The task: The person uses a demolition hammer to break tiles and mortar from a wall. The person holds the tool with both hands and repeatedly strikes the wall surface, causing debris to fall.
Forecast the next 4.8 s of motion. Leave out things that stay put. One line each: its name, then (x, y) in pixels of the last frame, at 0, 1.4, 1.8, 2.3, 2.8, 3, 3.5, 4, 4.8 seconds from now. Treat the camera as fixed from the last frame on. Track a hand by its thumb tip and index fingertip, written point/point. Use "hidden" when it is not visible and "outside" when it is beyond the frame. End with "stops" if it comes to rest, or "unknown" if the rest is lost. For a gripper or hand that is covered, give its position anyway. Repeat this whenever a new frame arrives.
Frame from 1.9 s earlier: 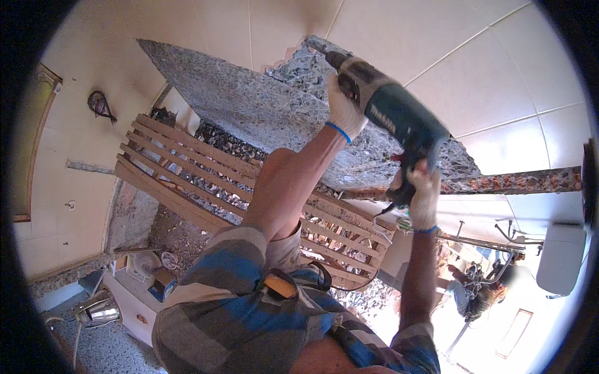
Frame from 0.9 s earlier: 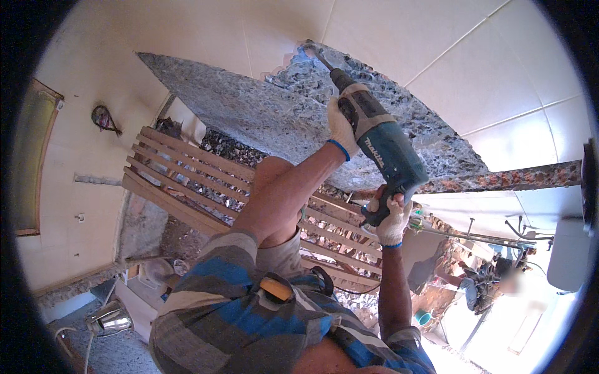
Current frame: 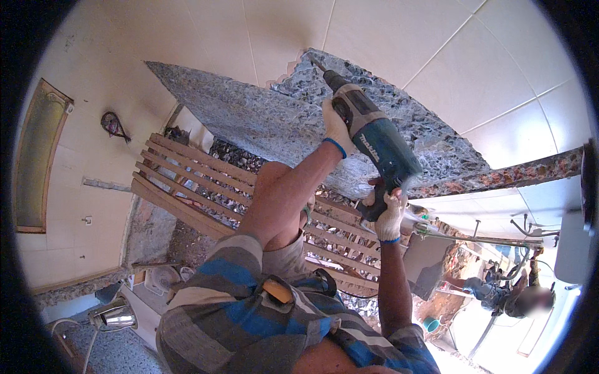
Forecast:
teal Makita demolition hammer: (376, 138) (376, 129) (376, 127) (383, 124) (389, 120) (388, 119) (388, 117) (385, 118) (346, 135)
left hand: (328, 98)/(354, 93) (323, 94)/(344, 89) (325, 93)/(344, 87) (326, 89)/(348, 84) (331, 90)/(350, 83) (332, 88)/(350, 82) (330, 86)/(348, 82) (326, 87)/(346, 87) (310, 89)/(335, 87)
right hand: (386, 192)/(385, 179) (390, 179)/(381, 163) (394, 175)/(386, 161) (411, 163)/(389, 153) (413, 158)/(395, 147) (415, 156)/(396, 146) (413, 152)/(398, 144) (414, 152)/(397, 144) (345, 209)/(347, 194)

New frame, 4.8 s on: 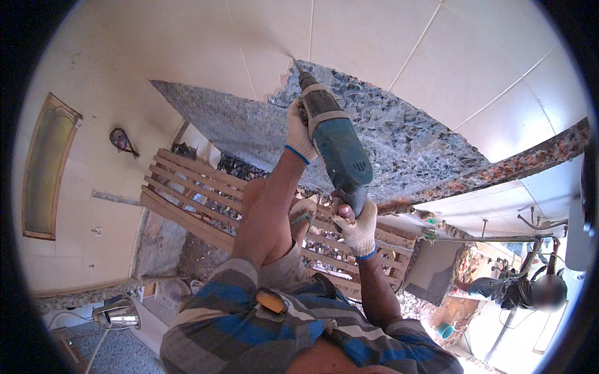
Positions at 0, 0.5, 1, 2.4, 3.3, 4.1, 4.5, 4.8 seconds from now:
teal Makita demolition hammer: (333, 138) (300, 132) (317, 152) (253, 239) (275, 169) (279, 146) stops
left hand: (299, 98)/(322, 95) (281, 94)/(299, 90) (287, 108)/(310, 109) (246, 140)/(251, 150) (259, 119)/(288, 119) (270, 103)/(298, 103) (270, 103)/(299, 105) (271, 102)/(301, 107)
right hand: (333, 208)/(338, 195) (293, 205)/(307, 180) (306, 222)/(315, 207) (279, 326)/(295, 270) (262, 256)/(282, 206) (260, 218)/(280, 194) (254, 222)/(279, 186) (250, 222)/(273, 190)

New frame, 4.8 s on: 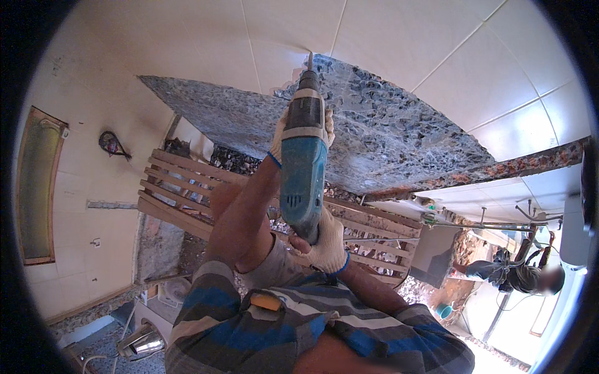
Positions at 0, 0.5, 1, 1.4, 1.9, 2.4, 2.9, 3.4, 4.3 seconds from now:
teal Makita demolition hammer: (304, 154) (302, 146) (317, 150) (304, 153) (305, 152) (314, 147) (323, 146) (317, 149) (317, 152)
left hand: (292, 102)/(328, 109) (287, 98)/(321, 98) (302, 99)/(327, 102) (293, 103)/(320, 105) (290, 102)/(322, 104) (294, 97)/(326, 99) (299, 96)/(324, 97) (294, 102)/(316, 102) (291, 102)/(321, 106)
right hand: (286, 239)/(303, 200) (280, 234)/(298, 195) (297, 233)/(303, 213) (285, 238)/(296, 208) (287, 235)/(298, 203) (299, 231)/(306, 204) (305, 227)/(309, 207) (307, 230)/(308, 211) (308, 231)/(311, 214)

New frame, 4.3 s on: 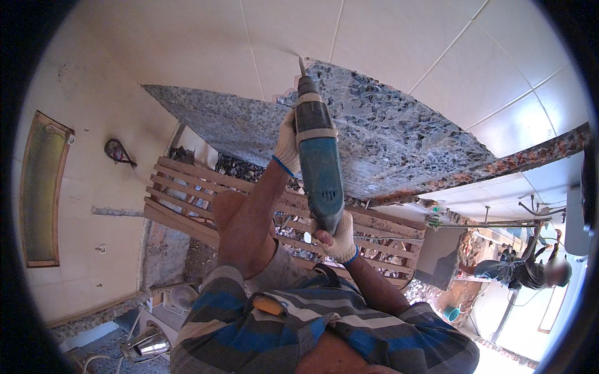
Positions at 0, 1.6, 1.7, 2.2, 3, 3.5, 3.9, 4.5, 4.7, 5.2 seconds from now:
teal Makita demolition hammer: (319, 154) (301, 136) (301, 135) (358, 87) (366, 84) (363, 75) (372, 61) (376, 58) (382, 55) (385, 50)
left hand: (293, 108)/(322, 111) (289, 91)/(316, 89) (289, 90)/(316, 87) (305, 68)/(332, 61) (310, 67)/(341, 58) (309, 61)/(339, 49) (311, 53)/(344, 43) (309, 54)/(347, 43) stops
right hand: (313, 230)/(315, 214) (288, 217)/(301, 186) (288, 215)/(303, 184) (369, 168)/(361, 162) (397, 132)/(388, 151) (400, 115)/(393, 125) (416, 91)/(411, 79) (427, 84)/(419, 67) (435, 74)/(430, 58) (440, 64)/(430, 50)

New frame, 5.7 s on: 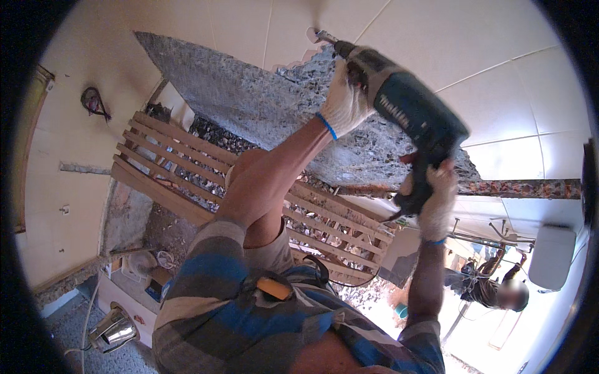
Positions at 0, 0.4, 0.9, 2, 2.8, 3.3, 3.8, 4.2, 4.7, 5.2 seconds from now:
teal Makita demolition hammer: (404, 101) (391, 154) (396, 150) (419, 124) (381, 156) (376, 148) (373, 143) (374, 139) (375, 158) (390, 146)
left hand: (346, 54)/(374, 54) (353, 89)/(380, 97) (360, 89)/(385, 98) (364, 68)/(394, 79) (352, 95)/(371, 105) (348, 93)/(357, 107) (349, 93)/(345, 105) (349, 90)/(345, 99) (351, 94)/(372, 105) (350, 84)/(379, 92)
right hand: (432, 166)/(419, 150) (397, 214)/(390, 195) (406, 203)/(395, 184) (447, 172)/(436, 155) (392, 197)/(377, 178) (392, 183)/(371, 171) (389, 174)/(370, 165) (393, 168)/(373, 159) (369, 212)/(376, 201) (385, 218)/(390, 202)

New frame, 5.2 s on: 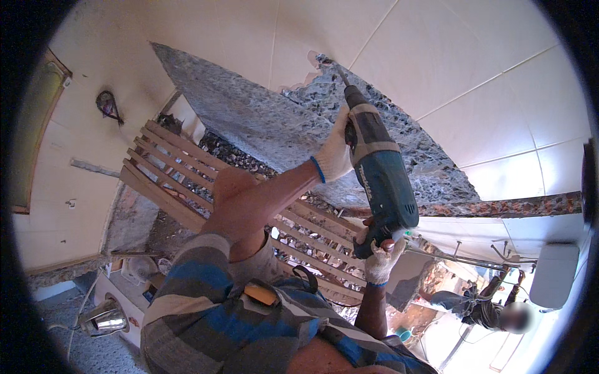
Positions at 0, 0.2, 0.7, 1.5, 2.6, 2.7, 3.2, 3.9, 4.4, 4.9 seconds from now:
teal Makita demolition hammer: (380, 166) (380, 155) (400, 127) (383, 140) (392, 112) (392, 110) (375, 84) (371, 178) (367, 259) (368, 257)
left hand: (344, 106)/(371, 114) (340, 97)/(373, 104) (344, 80)/(380, 83) (326, 99)/(368, 94) (347, 74)/(370, 72) (344, 68)/(370, 70) (341, 65)/(363, 62) (339, 152)/(358, 147) (348, 240)/(358, 238) (312, 209)/(317, 192)
right hand: (373, 236)/(381, 221) (376, 229)/(380, 218) (420, 195)/(410, 191) (392, 203)/(385, 197) (416, 156)/(401, 150) (415, 154)/(403, 146) (395, 137)/(390, 148) (372, 234)/(375, 237) (366, 285)/(364, 287) (367, 277)/(366, 281)

